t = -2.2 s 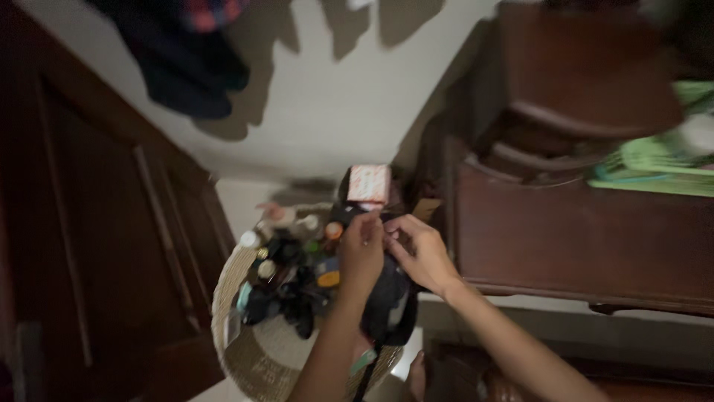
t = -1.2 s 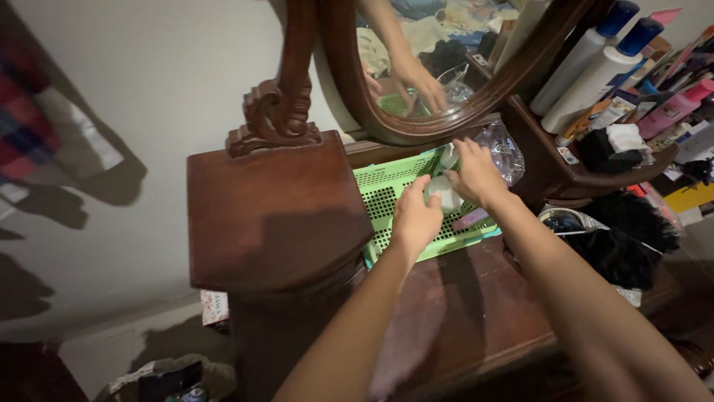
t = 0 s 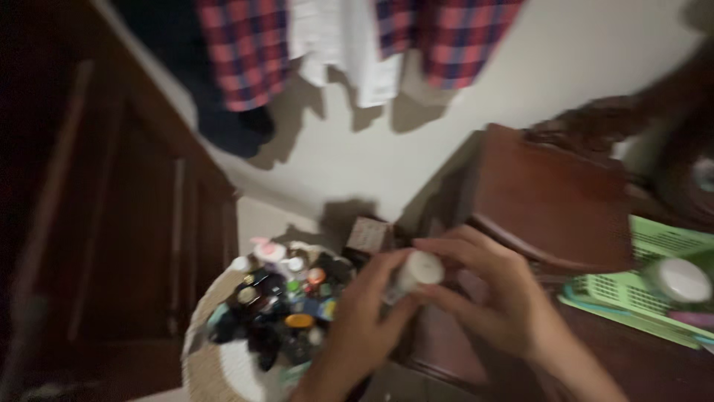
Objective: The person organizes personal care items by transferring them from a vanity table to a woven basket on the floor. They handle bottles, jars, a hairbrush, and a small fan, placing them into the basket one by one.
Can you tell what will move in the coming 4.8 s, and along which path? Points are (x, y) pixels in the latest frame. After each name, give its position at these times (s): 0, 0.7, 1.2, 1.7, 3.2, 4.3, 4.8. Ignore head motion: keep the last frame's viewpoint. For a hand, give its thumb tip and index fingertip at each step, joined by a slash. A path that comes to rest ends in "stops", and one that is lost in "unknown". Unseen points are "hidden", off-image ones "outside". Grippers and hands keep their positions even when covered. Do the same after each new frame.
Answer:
small white-capped bottle: (415, 275) (222, 273) (270, 276) (271, 273) hidden (259, 274) (259, 274)
slim pink tube: (694, 319) hidden hidden hidden (666, 298) (468, 268) (250, 265)
left hand: (419, 294)/(407, 255) (248, 279)/(234, 267) (284, 282)/(276, 271) (286, 283)/(280, 264) (655, 308)/(664, 286) (456, 283)/(455, 258) (250, 265)/(251, 243)
right hand: (424, 296)/(419, 246) (241, 278)/(231, 260) (289, 265)/(279, 261) (286, 266)/(281, 260) (688, 304)/(712, 291) (467, 282)/(459, 252) (259, 261)/(247, 253)

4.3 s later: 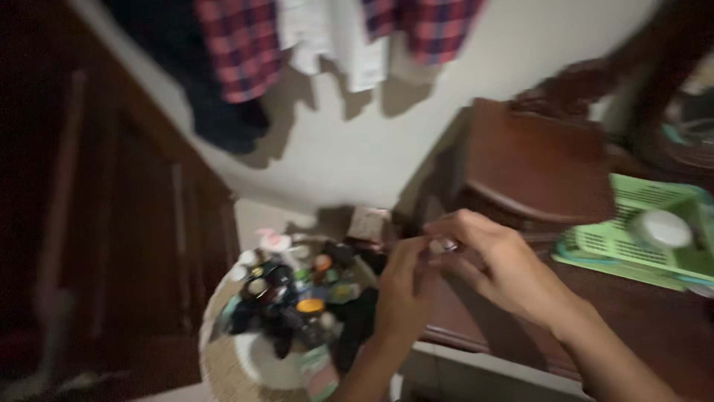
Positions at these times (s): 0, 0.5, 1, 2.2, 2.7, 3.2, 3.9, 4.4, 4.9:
slim pink tube: (442, 246) (231, 267) hidden hidden hidden hidden hidden hidden hidden
round jar with white lid: (663, 229) (663, 229) (663, 229) (663, 229) (663, 229) (600, 235) (642, 226) (426, 189) (201, 260)
left hand: (433, 263)/(430, 238) (228, 268)/(229, 246) (235, 276)/(258, 292) (234, 245)/(242, 252) (504, 223)/(502, 212) (606, 258)/(599, 241) (636, 249)/(593, 220) (429, 195)/(404, 177) (209, 259)/(207, 265)
right hand: (442, 259)/(432, 231) (237, 263)/(224, 255) (252, 287)/(243, 286) (253, 259)/(248, 250) (550, 220)/(551, 211) (589, 253)/(613, 227) (626, 246)/(666, 205) (435, 229)/(434, 143) (219, 288)/(192, 237)

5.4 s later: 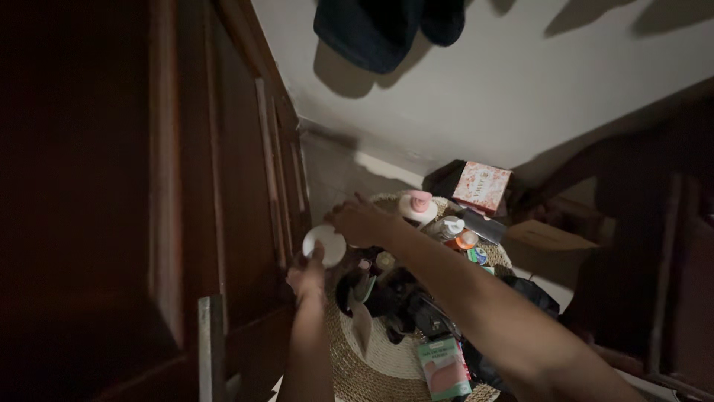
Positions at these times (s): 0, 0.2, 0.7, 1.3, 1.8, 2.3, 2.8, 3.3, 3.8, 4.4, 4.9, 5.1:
round jar with white lid: (324, 246) (327, 247) (322, 249) (315, 248) (305, 247) stops
left hand: (320, 245)/(308, 252) (324, 246)/(312, 257) (318, 247)/(309, 241) (327, 207)/(313, 193) (693, 229)/(685, 204) outside outside outside outside outside outside outside
right hand: (337, 238)/(324, 219) (337, 233)/(331, 220) (335, 235)/(334, 222) (341, 215)/(331, 198) outside outside outside outside outside outside outside outside

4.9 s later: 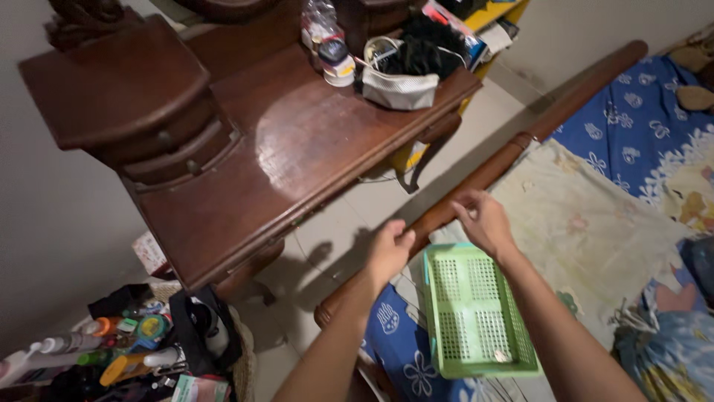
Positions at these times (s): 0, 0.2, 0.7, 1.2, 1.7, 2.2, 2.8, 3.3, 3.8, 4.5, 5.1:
small black container: (332, 51) (332, 51) (332, 51) (323, 48) (243, 121) (126, 277) (171, 366) (166, 363) hidden hidden hidden
small pink box: hidden hidden hidden hidden (298, 28) (298, 28) (298, 28) (298, 28) (298, 28) (298, 28) (321, 47)
left hand: (411, 232)/(402, 222) (366, 163)/(358, 154) (305, 94)/(301, 87) (298, 84)/(294, 84) (250, 123)/(240, 117) (141, 270)/(123, 266) (177, 374)/(178, 370) (181, 365)/(178, 359) (118, 345)/(121, 337) (256, 81)/(254, 72) (308, 77)/(305, 72)
right hand: (455, 207)/(461, 202) (392, 146)/(397, 137) (330, 67)/(336, 59) (317, 63)/(332, 36) (247, 138)/(236, 93) (152, 287)/(98, 247) (182, 382)/(149, 354) (174, 375)/(147, 354) (112, 352)/(92, 338) (302, 55)/(309, 45) (320, 66)/(335, 49)

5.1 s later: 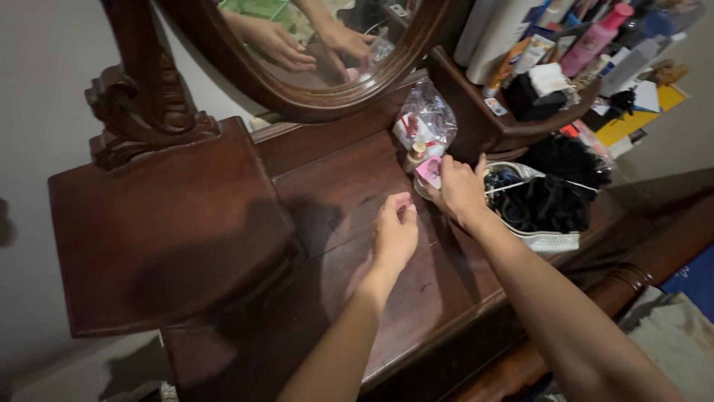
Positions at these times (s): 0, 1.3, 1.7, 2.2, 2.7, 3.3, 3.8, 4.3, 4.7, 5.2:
small pink box: (431, 171) outside outside outside stops
round tub with yellow lid: (425, 186) (425, 186) (425, 186) (425, 186) (425, 186) (427, 175) (420, 198) (320, 340) outside outside
left hand: (410, 207)/(406, 197) outside outside outside (335, 297)/(330, 278) (414, 202)/(404, 189) (413, 212)/(394, 200) (319, 322)/(301, 295) outside outside
right hand: (421, 185)/(444, 169) outside outside outside (377, 262)/(384, 244) (422, 198)/(440, 162) (411, 217)/(428, 179) (329, 371)/(314, 310) outside outside

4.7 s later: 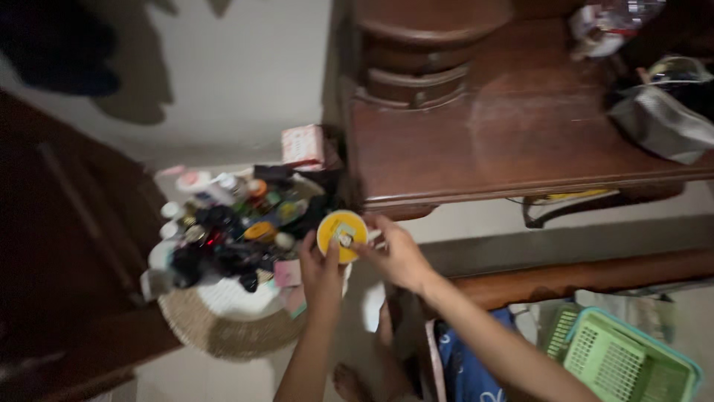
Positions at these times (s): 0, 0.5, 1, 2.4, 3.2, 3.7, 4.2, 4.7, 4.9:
round tub with yellow lid: (341, 236) (283, 301) (286, 281) (282, 294) hidden hidden hidden hidden hidden
clear plastic bag with red and white contents: (614, 20) (614, 20) (614, 20) (614, 20) (614, 20) (625, 19) (598, 27) (553, 41) (513, 68)
small bottle with gold cap: (588, 47) (588, 47) (588, 47) (588, 47) (588, 47) (587, 60) (587, 74) (586, 90) (557, 102)
left hand: (331, 244)/(317, 233) (275, 301)/(274, 294) (275, 289)/(275, 279) (313, 258)/(306, 247) (561, 87)/(561, 70) (633, 48)/(637, 7) (610, 51)/(605, 39) (557, 81)/(550, 63) (520, 116)/(513, 91)
right hand: (355, 246)/(361, 220) (301, 307)/(311, 287) (320, 283)/(329, 274) (315, 260)/(315, 255) (582, 76)/(599, 55) (586, 63)/(594, 48) (567, 93)/(593, 72) (573, 98)/(585, 88) (543, 113)/(554, 99)

